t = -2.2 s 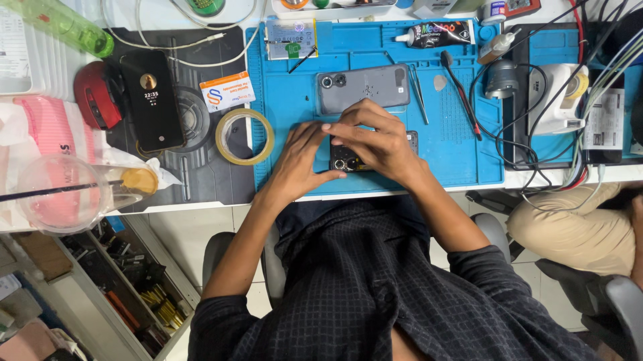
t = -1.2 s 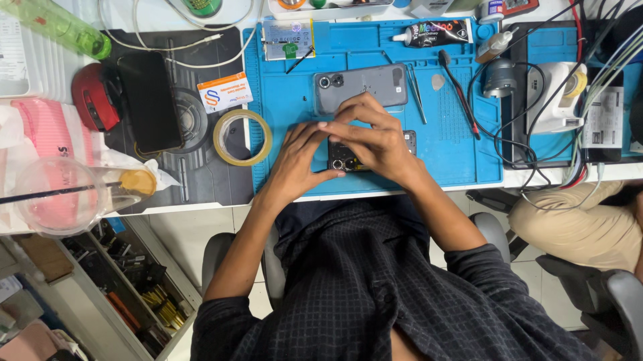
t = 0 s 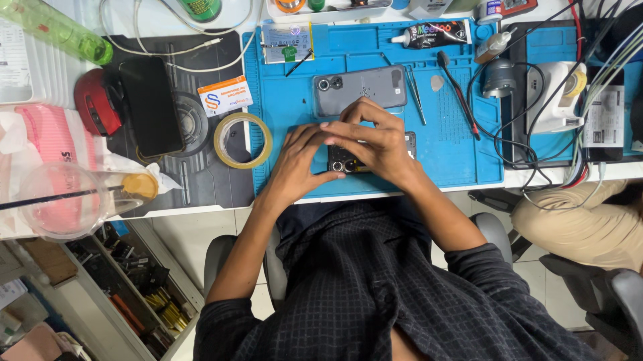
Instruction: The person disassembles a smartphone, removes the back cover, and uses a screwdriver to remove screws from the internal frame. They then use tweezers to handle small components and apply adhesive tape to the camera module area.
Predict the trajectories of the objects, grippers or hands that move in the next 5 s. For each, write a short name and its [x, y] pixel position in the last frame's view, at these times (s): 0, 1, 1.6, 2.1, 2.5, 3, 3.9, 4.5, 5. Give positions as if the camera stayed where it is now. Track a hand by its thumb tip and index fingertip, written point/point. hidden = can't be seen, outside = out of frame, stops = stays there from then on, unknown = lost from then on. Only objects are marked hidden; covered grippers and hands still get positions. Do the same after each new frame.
red-handled precision screwdriver: [328, 131] [325, 121] [324, 126] [326, 127] [328, 131] [328, 137] [322, 139] [385, 114] [423, 92]
left hand: [343, 178]/[330, 131] [344, 178]/[330, 132] [344, 178]/[330, 130] [343, 178]/[331, 132] [344, 177]/[330, 132] [342, 178]/[331, 131] [322, 147]/[326, 112] [359, 95]/[363, 92] [348, 97]/[358, 88]
right hand: [328, 145]/[323, 121] [332, 139]/[325, 120] [329, 140]/[325, 124] [336, 140]/[328, 123] [331, 139]/[323, 121] [328, 151]/[322, 129] [321, 150]/[313, 128] [386, 105]/[393, 83] [417, 89]/[434, 66]

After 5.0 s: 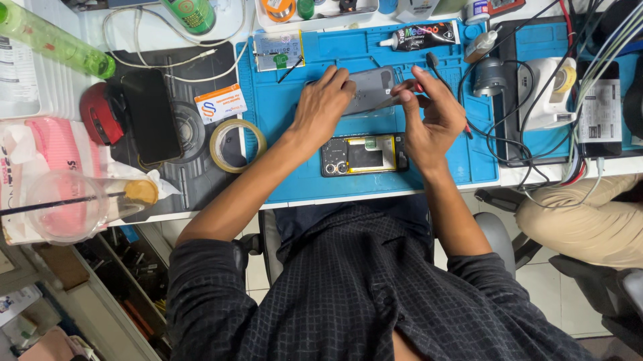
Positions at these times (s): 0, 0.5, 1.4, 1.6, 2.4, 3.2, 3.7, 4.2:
red-handled precision screwdriver: [404, 93] [396, 101] [383, 108] [382, 109] [333, 122] [321, 127] stops
left hand: [337, 101]/[346, 92] [353, 115]/[349, 111] [347, 121]/[327, 107] [348, 123]/[327, 108] [319, 135]/[312, 120] [317, 137]/[317, 123] stops
right hand: [399, 90]/[413, 67] [404, 93]/[422, 69] [388, 94]/[404, 69] [384, 94]/[399, 69] [333, 120]/[328, 100] [320, 134]/[310, 108] [328, 128]/[310, 111] [320, 140]/[312, 116]

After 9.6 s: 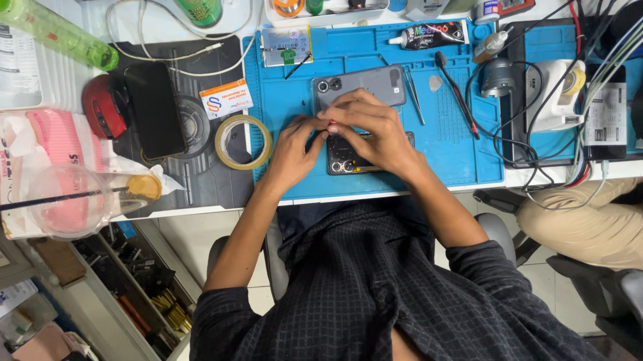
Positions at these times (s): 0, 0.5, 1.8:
red-handled precision screwdriver: [332, 122] [336, 124] [417, 93]
left hand: [325, 134]/[327, 124] [325, 130]/[327, 121] [368, 110]/[365, 107]
right hand: [332, 129]/[323, 109] [335, 129]/[320, 111] [429, 86]/[440, 60]

